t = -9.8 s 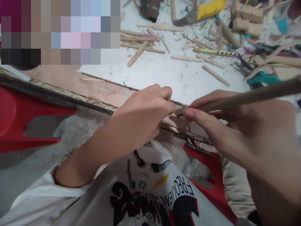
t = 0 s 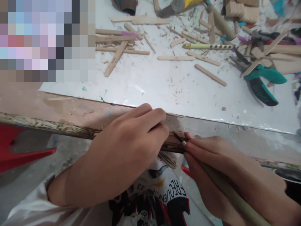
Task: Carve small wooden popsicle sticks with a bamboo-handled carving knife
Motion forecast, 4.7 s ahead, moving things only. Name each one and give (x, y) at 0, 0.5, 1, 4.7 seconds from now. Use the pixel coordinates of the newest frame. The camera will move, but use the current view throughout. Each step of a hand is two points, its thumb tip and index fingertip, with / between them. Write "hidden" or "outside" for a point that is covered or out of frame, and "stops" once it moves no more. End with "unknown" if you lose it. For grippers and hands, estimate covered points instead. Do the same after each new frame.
bamboo-handled carving knife: (222, 182) (258, 176) (242, 144) (230, 150)
small notched wooden popsicle stick: (172, 134) (179, 135) stops
left hand: (155, 130)/(160, 141) (159, 135)/(165, 138) (159, 132)/(161, 137) (161, 131)/(164, 134)
right hand: (188, 157)/(182, 147) (200, 169)/(206, 150) (212, 138)/(211, 131) (214, 147)/(215, 142)

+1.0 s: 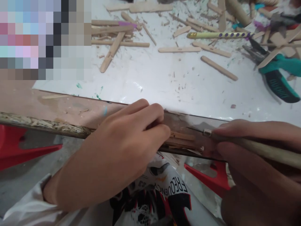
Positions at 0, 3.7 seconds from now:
bamboo-handled carving knife: (255, 148) (239, 152)
right hand: (218, 139)/(217, 131) (221, 149)/(222, 143)

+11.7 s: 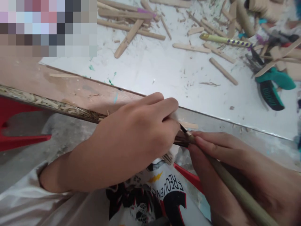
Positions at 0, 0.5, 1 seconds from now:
bamboo-handled carving knife: (226, 178) (251, 176) (282, 173)
left hand: (164, 123)/(164, 135) (167, 123)/(164, 135) (163, 119)/(165, 129)

